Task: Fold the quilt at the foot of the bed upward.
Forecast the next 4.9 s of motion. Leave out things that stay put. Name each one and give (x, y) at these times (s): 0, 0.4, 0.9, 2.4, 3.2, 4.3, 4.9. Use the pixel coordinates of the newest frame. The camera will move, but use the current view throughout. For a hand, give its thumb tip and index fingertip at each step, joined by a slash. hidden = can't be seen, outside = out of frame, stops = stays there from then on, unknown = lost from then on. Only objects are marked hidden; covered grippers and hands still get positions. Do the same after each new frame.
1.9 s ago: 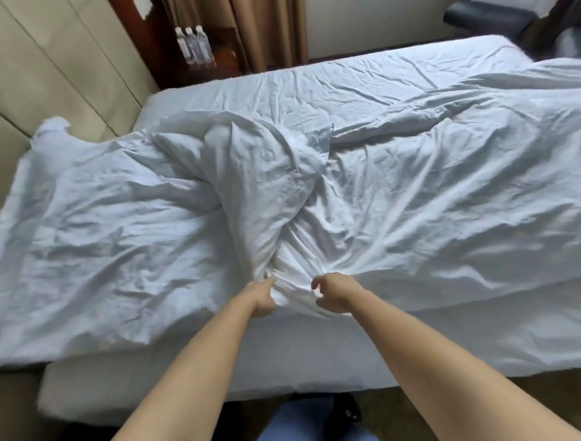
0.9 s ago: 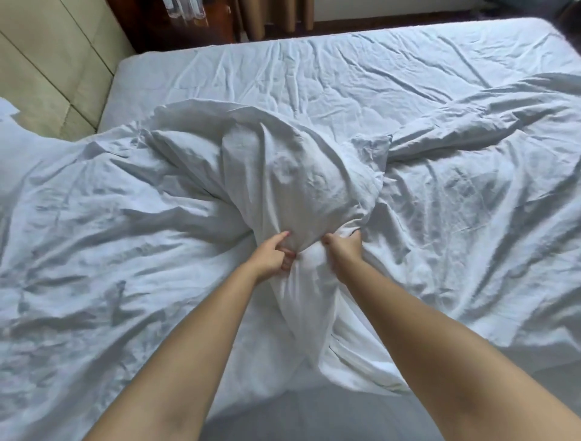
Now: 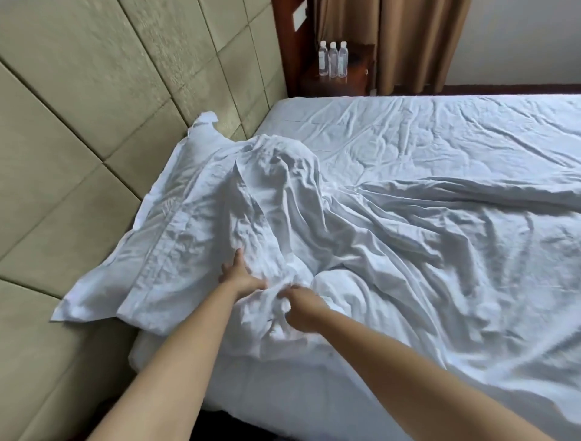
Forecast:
white quilt: (381, 268) (351, 263) (311, 249) (295, 275) (280, 240) (278, 195) (283, 184)
left hand: (268, 287)/(236, 248) (237, 255)/(242, 250) (199, 226)/(201, 221) (150, 300)/(146, 289) (183, 227)/(190, 220) (213, 147)/(218, 150) (221, 138)/(223, 134)
right hand: (289, 309)/(278, 293) (259, 271)/(279, 262) (215, 247)/(217, 249) (195, 301)/(212, 282) (204, 211)/(205, 203) (224, 143)/(234, 154) (255, 126)/(255, 121)

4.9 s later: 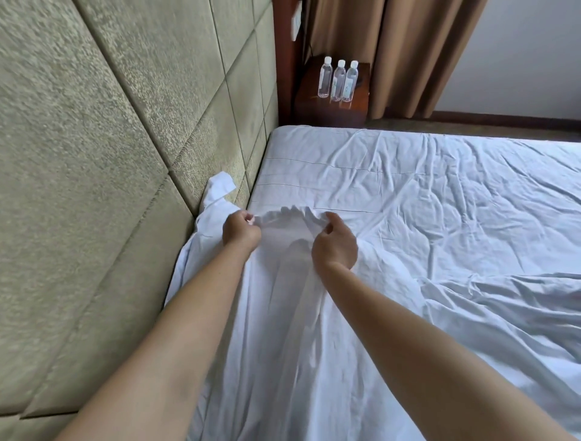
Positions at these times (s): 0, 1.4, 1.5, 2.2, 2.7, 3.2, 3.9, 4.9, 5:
white quilt: (418, 346) (419, 344) (419, 339) (416, 349) (434, 423) outside outside outside outside
left hand: (256, 230)/(259, 223) (265, 223)/(266, 235) (247, 216)/(250, 225) (243, 246)/(250, 251) (256, 349)/(238, 368) outside/(202, 437) outside outside outside
right hand: (337, 226)/(327, 210) (318, 236)/(315, 228) (316, 230)/(313, 224) (259, 255)/(265, 239) (255, 372)/(261, 345) outside outside outside outside

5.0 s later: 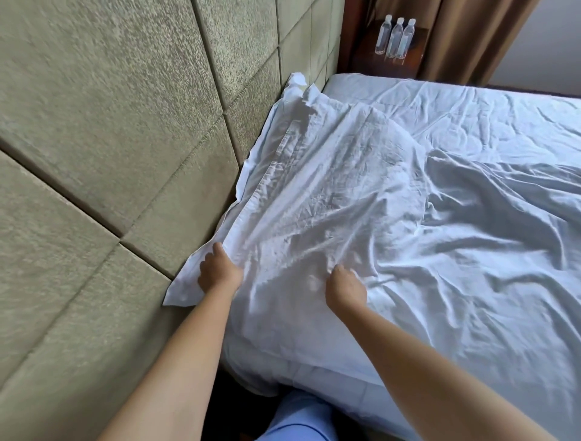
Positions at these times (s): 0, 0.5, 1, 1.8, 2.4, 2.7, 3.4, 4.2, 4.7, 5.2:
white quilt: (418, 250) (418, 256) (435, 263) (457, 274) (471, 287) (453, 275) (441, 263) (453, 279) (488, 276) (473, 285)
left hand: (243, 260)/(218, 249) (264, 275)/(259, 248) (294, 291)/(298, 261) (296, 307)/(303, 293) (313, 320)/(324, 305) (321, 329)/(321, 322) (321, 304)/(316, 324) (313, 318)/(311, 320) (311, 266)/(312, 268) (281, 323)/(264, 314)
right hand: (340, 278)/(338, 271) (351, 288)/(351, 280) (350, 312)/(337, 302) (379, 339)/(375, 344) (378, 356)/(368, 352) (366, 345)/(361, 337) (359, 345)/(356, 348) (413, 332)/(408, 358) (451, 299)/(465, 307) (415, 347)/(419, 342)

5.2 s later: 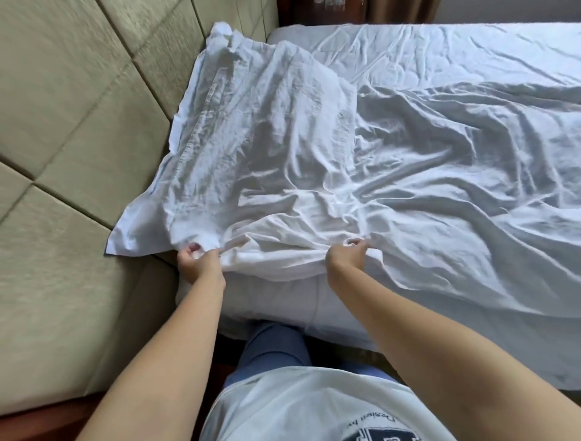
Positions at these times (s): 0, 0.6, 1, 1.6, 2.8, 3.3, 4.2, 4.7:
white quilt: (381, 186) (360, 183) (356, 175) (368, 176) (386, 173) (373, 171) (377, 169) (383, 171)
left hand: (220, 252)/(205, 246) (220, 227)/(223, 222) (222, 210)/(233, 205) (289, 228)/(264, 215) (270, 237)/(277, 225) (237, 250)/(245, 243) (272, 228)/(267, 217) (266, 207)/(265, 204)
right hand: (341, 252)/(345, 247) (264, 219)/(257, 218) (254, 207)/(236, 197) (276, 187)/(280, 192) (289, 155)/(280, 134) (268, 192)/(255, 191) (283, 198)/(280, 202) (293, 205)/(291, 209)

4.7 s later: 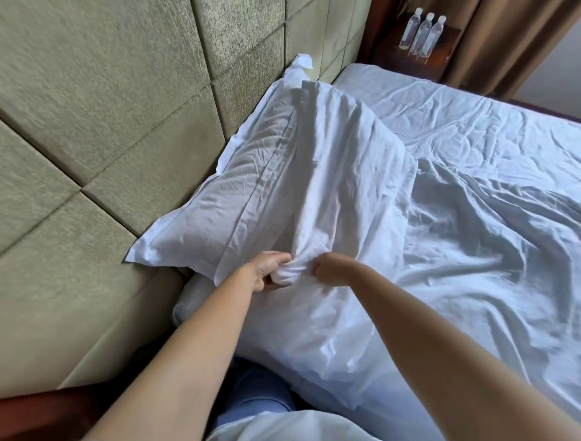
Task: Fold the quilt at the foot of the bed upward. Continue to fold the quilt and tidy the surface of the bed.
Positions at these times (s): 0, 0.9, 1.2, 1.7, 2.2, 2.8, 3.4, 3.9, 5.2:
white quilt: (422, 264) (404, 253) (401, 252) (400, 240) (394, 240) (394, 260) (399, 262) (399, 262) (545, 310)
left hand: (292, 266)/(293, 265) (201, 262)/(198, 256) (264, 220)/(254, 224) (286, 165)/(286, 182) (258, 179)/(246, 185) (230, 317)/(216, 306) (249, 279)/(251, 256) (252, 242)/(227, 218) (405, 284)/(383, 247)
right hand: (319, 273)/(316, 273) (295, 255)/(290, 244) (297, 233)/(296, 222) (300, 180)/(302, 178) (289, 198)/(293, 186) (280, 265)/(275, 254) (288, 284)/(299, 254) (310, 260)/(325, 238) (446, 297)/(438, 283)

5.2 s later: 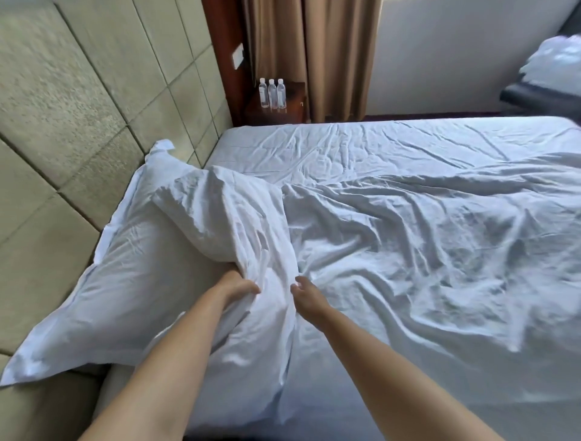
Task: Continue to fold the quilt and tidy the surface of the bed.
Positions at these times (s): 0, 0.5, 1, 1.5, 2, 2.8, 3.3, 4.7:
white quilt: (381, 264) (368, 256) (432, 249) outside (580, 259) (564, 261) (565, 263) outside
left hand: (260, 289)/(242, 267) (259, 295)/(251, 287) (362, 210)/(362, 200) outside/(540, 267) (466, 331)/(448, 304) (444, 350)/(450, 316) (441, 351)/(441, 336) (397, 329)/(420, 324)
right hand: (294, 286)/(295, 277) (282, 284)/(284, 279) (357, 248)/(348, 245) (544, 297)/(529, 298) (541, 297)/(559, 299) (554, 324)/(560, 328) (549, 320)/(550, 319) (545, 321)/(577, 328)

